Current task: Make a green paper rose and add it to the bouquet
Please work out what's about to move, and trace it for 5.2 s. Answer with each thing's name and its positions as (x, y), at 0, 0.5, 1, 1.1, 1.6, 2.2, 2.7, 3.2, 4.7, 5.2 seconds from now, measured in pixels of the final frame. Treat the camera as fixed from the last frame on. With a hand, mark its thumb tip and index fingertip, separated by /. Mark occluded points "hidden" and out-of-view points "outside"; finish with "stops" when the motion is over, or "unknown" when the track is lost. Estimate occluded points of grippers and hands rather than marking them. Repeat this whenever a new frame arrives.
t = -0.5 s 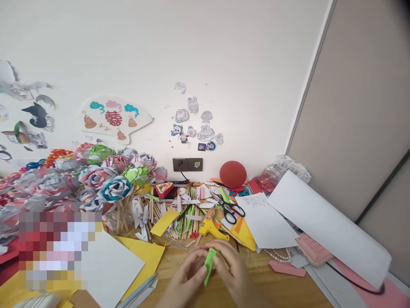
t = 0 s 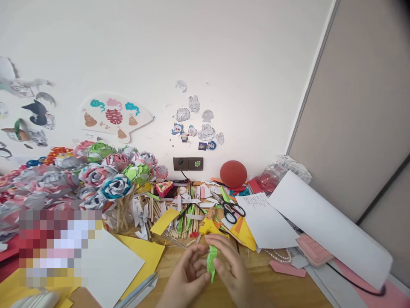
green paper rose: (212, 261) (211, 257) (209, 260) (210, 261) (213, 266) (212, 266) (214, 268) (214, 275) (210, 266) (209, 269)
left hand: (209, 274)/(205, 249) (210, 268)/(204, 244) (206, 270)/(207, 254) (204, 270)/(207, 256) (206, 275)/(211, 262) (202, 273)/(210, 275) (204, 277)/(210, 281) (215, 283)/(215, 289) (209, 260)/(207, 281) (207, 257)/(206, 282)
right hand: (214, 260)/(207, 242) (212, 260)/(206, 245) (212, 267)/(206, 251) (211, 270)/(205, 254) (212, 267)/(210, 270) (217, 272)/(216, 271) (219, 283)/(223, 274) (216, 282)/(232, 283) (211, 252)/(224, 274) (214, 253)/(223, 280)

